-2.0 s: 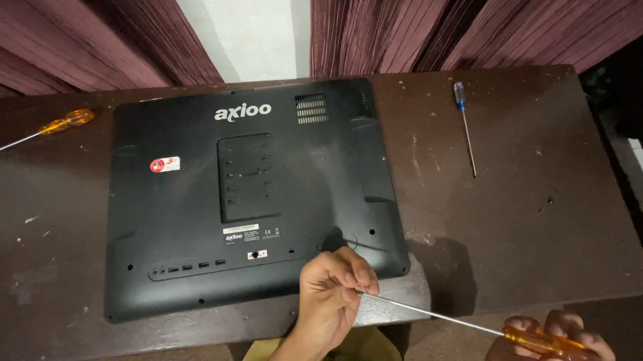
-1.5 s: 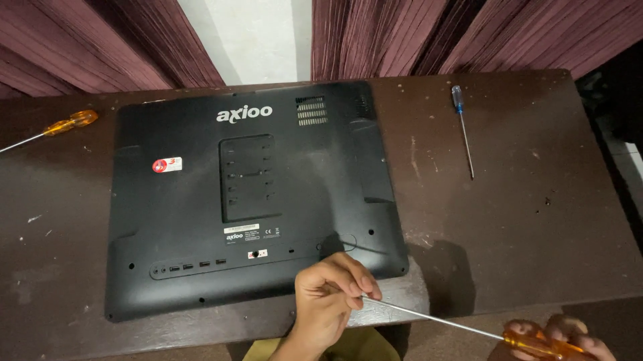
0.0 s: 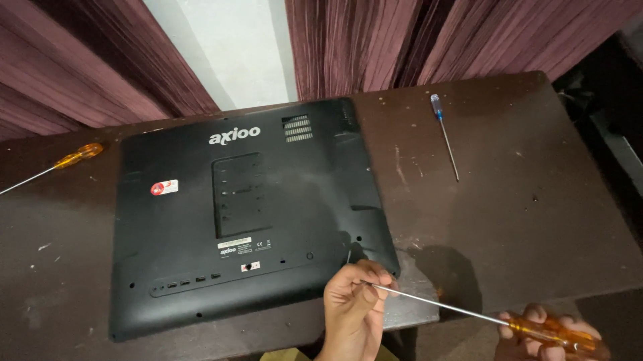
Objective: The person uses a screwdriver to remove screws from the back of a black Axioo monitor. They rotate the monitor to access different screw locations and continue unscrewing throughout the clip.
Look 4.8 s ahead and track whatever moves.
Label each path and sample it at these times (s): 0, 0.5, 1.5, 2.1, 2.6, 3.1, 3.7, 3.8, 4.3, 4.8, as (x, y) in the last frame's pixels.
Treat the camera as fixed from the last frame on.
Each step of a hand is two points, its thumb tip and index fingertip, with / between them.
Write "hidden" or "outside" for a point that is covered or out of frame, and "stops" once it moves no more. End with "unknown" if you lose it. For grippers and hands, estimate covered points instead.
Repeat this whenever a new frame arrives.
long orange-handled screwdriver: (502, 322) (579, 334) (516, 264) (495, 265) (482, 266) (470, 271) (448, 277) (447, 275) (448, 275) (443, 256)
small dark screw: (362, 282) (399, 286) (403, 272) (401, 268) (402, 264) (404, 263) hidden hidden hidden hidden
left hand: (374, 288)/(375, 284) (388, 304)/(370, 291) (389, 296)/(373, 273) (392, 297)/(374, 274) stops
right hand: (555, 348)/(564, 329) outside/(635, 287) (551, 266)/(591, 237) (517, 269)/(557, 240) (491, 276)/(531, 238) (472, 287)/(509, 246) (442, 301)/(460, 255) (441, 298)/(459, 254) (439, 303)/(456, 254) (449, 273)/(458, 231)

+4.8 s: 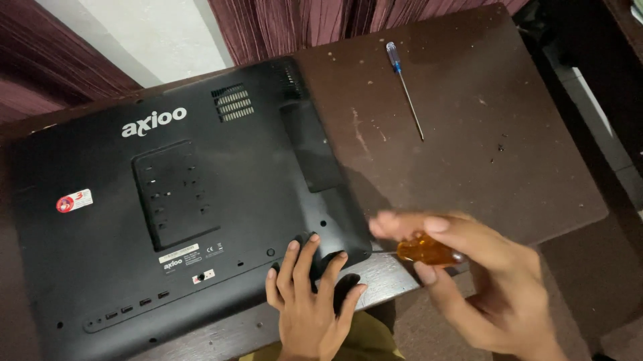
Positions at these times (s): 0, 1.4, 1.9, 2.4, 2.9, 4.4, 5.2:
long orange-handled screwdriver: (408, 251) (404, 254) (420, 255) (415, 255) (410, 264) (412, 259) (405, 260)
right hand: (417, 267)/(423, 221) (422, 273)/(440, 239) (411, 271)/(469, 225) (406, 282)/(450, 242) (407, 277)/(456, 246) (403, 280)/(462, 230) (430, 286)/(442, 268)

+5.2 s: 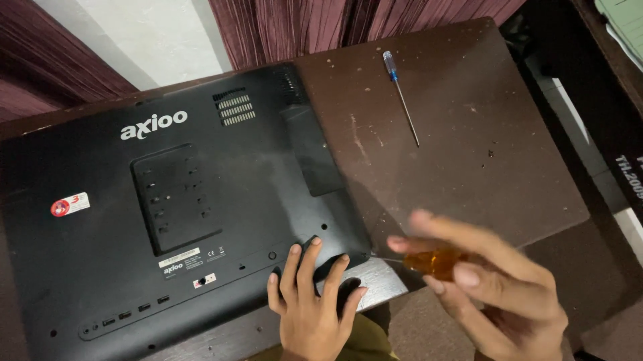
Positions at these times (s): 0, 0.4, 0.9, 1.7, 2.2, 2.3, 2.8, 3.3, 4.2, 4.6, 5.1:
right hand: (435, 286)/(452, 267) (418, 282)/(429, 245) (419, 280)/(450, 241) (405, 275)/(443, 254) (408, 269)/(456, 243) (415, 266)/(462, 239) (405, 273)/(463, 246) (408, 275)/(440, 244) (412, 274)/(443, 237) (420, 284)/(466, 225) (424, 275)/(463, 225)

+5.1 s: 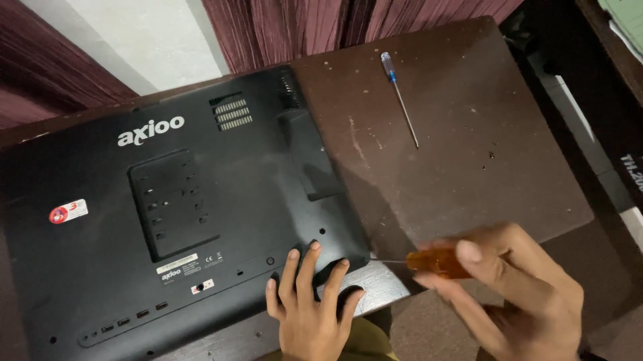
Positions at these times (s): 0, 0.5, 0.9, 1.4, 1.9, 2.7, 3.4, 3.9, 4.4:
long orange-handled screwdriver: (416, 262) (411, 268) (402, 265) (406, 269) (409, 272) (410, 267) (397, 271) (407, 271) (585, 331)
left hand: (362, 285)/(343, 266) (359, 287)/(342, 266) (360, 286)/(342, 265) (360, 286)/(343, 264) (360, 286)/(343, 265) (361, 284)/(344, 263) (359, 285)/(344, 263) (360, 284)/(345, 263) (384, 271)/(353, 217)
right hand: (421, 280)/(459, 231) (407, 283)/(420, 251) (402, 294)/(426, 243) (404, 297)/(438, 241) (439, 289)/(431, 261) (401, 280)/(440, 238) (396, 285)/(395, 258) (395, 292)/(410, 269) outside

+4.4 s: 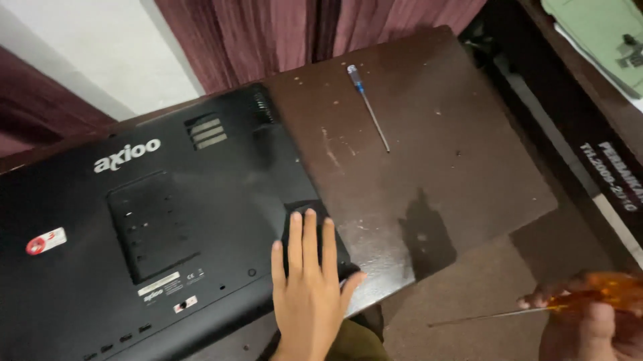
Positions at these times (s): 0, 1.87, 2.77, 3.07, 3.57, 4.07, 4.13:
black Axioo monitor: (161, 238) (117, 288) (104, 301) stops
long orange-handled screwdriver: (548, 308) (532, 210) (480, 238) (482, 240) (493, 265) (483, 256) (482, 255)
small dark screw: hidden (439, 172) (371, 234) (370, 233) (362, 228) (363, 243) (364, 245)
left hand: (363, 270)/(327, 220) (264, 343)/(280, 328) (365, 232)/(372, 225) (363, 232)/(363, 227) (356, 227)/(357, 222) (357, 243)/(364, 239) (357, 245)/(365, 241)
right hand: (600, 302)/(604, 281) (581, 222)/(590, 227) (535, 244)/(540, 232) (537, 246)/(543, 234) (546, 286)/(585, 279) (535, 269)/(545, 256) (532, 268)/(542, 254)

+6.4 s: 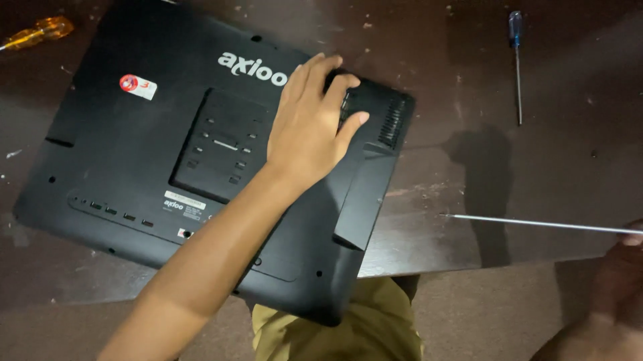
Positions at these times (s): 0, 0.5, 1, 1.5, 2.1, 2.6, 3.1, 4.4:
long orange-handled screwdriver: hidden (548, 202) (522, 192) (501, 192) (483, 197) (430, 206) (422, 195) (430, 194)
small dark screw: hidden (384, 209) (381, 197) (378, 193) (378, 193) hidden hidden hidden

